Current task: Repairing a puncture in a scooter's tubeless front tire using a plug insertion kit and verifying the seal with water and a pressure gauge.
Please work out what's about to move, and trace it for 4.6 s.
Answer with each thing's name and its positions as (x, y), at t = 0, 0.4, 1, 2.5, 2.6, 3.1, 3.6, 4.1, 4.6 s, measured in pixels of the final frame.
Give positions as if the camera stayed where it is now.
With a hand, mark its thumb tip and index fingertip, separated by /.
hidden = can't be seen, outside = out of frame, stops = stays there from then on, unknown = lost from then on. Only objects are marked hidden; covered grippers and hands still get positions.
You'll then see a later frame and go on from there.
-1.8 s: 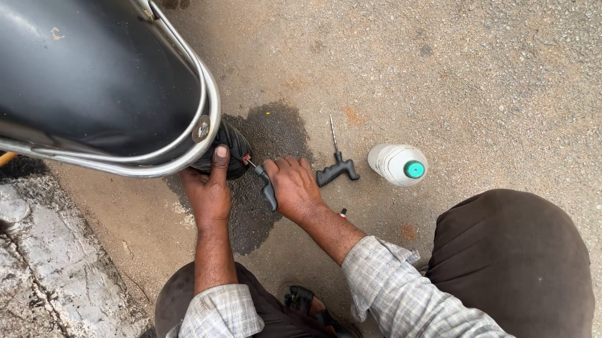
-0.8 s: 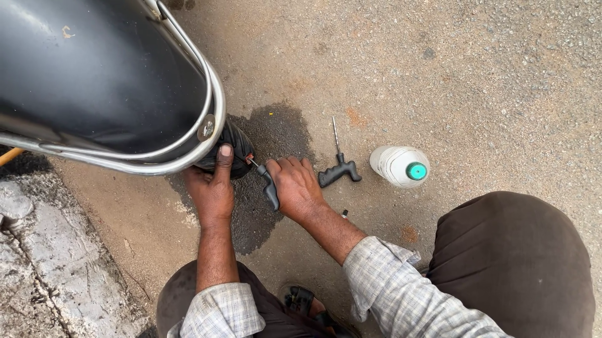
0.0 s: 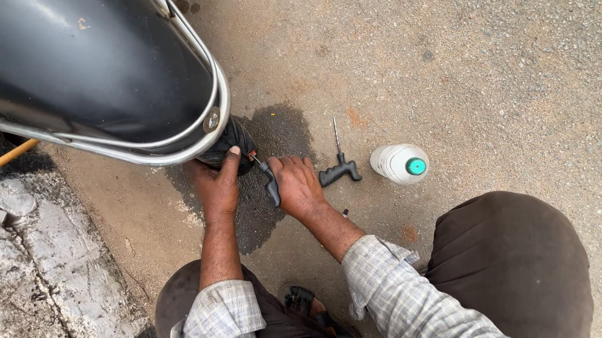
T-handle plug insertion tool: (271, 183) (271, 182) (255, 197) (202, 238) (194, 231) (191, 241) (196, 237) (203, 232) (203, 230)
scooter front wheel: (230, 146) (227, 144) (224, 157) (161, 203) (152, 199) (161, 206) (168, 202) (181, 200) (184, 194)
left hand: (236, 150)/(187, 140) (245, 145)/(190, 140) (233, 155)/(203, 140) (168, 199)/(158, 180) (161, 201)/(152, 180) (164, 205)/(155, 180) (173, 205)/(161, 180) (181, 200)/(170, 179) (183, 199)/(170, 174)
right hand: (275, 177)/(274, 167) (276, 178)/(274, 166) (268, 202)/(267, 189) (205, 248)/(213, 233) (202, 244)/(208, 231) (198, 244)/(205, 235) (201, 240)/(210, 234) (206, 234)/(215, 228) (207, 231)/(216, 228)

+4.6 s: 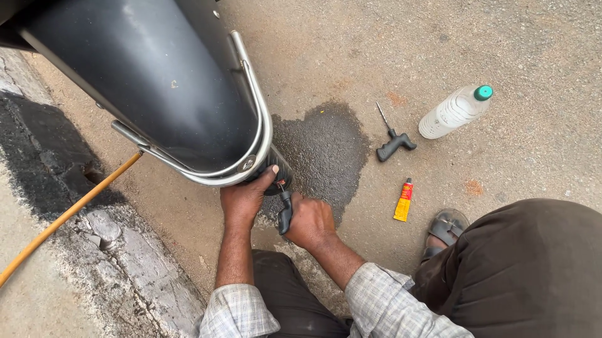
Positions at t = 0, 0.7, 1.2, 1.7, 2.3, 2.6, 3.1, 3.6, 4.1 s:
T-handle plug insertion tool: (285, 211) (287, 211) (288, 209) (289, 207) (290, 209) (296, 211) (290, 196) (289, 210) (288, 212)
scooter front wheel: (271, 172) (272, 172) (273, 169) (273, 168) (265, 171) (263, 169) (260, 167) stops
right hand: (289, 211)/(296, 207) (290, 210)/(296, 205) (291, 209)/(297, 204) (292, 208)/(297, 202) (291, 222)/(301, 189) (292, 214)/(298, 203) (305, 233)/(287, 216) (284, 228)/(290, 200) (293, 234)/(291, 202)

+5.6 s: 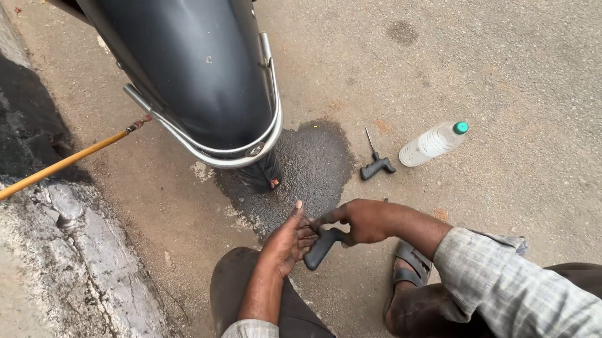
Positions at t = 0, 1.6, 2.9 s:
T-handle plug insertion tool: (322, 244) (280, 228) outside
T-handle reamer tool: (377, 163) (377, 163) (232, 253)
left hand: (303, 209)/(309, 219) (281, 209)/(283, 206) (130, 310)/(144, 304)
right hand: (349, 238)/(331, 216) outside (262, 263)/(254, 242)

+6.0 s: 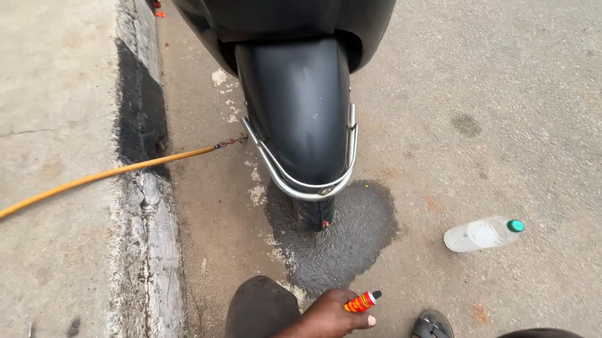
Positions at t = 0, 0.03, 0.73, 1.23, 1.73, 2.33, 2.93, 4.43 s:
red and yellow glue tube: (361, 302) (367, 305) (320, 277) (289, 259) (262, 220) (278, 231) (383, 201) (305, 196)
tire pressure gauge: hidden hidden hidden hidden (357, 286) (331, 230) hidden (326, 207)
scooter front wheel: (315, 212) (315, 212) (315, 212) (315, 212) (335, 227) (354, 201) (332, 195) (312, 173)

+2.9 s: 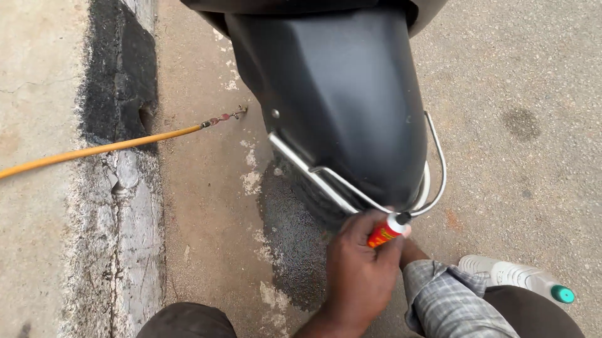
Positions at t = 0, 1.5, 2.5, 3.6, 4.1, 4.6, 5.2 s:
red and yellow glue tube: (387, 231) (304, 168) (309, 164) (201, 179) (210, 172) (199, 173) (196, 177)
tire pressure gauge: hidden (326, 187) (329, 185) (215, 205) (224, 201) (216, 201) (214, 206)
scooter front wheel: (325, 195) (307, 154) stops
left hand: (401, 229)/(395, 222) (319, 165)/(310, 178) (324, 163)/(311, 174) (218, 187)/(215, 179) (223, 180)/(222, 170) (214, 180)/(212, 171) (211, 183)/(211, 171)
right hand: (346, 235)/(351, 240) (328, 178)/(328, 180) (338, 175)/(331, 176) outside unknown

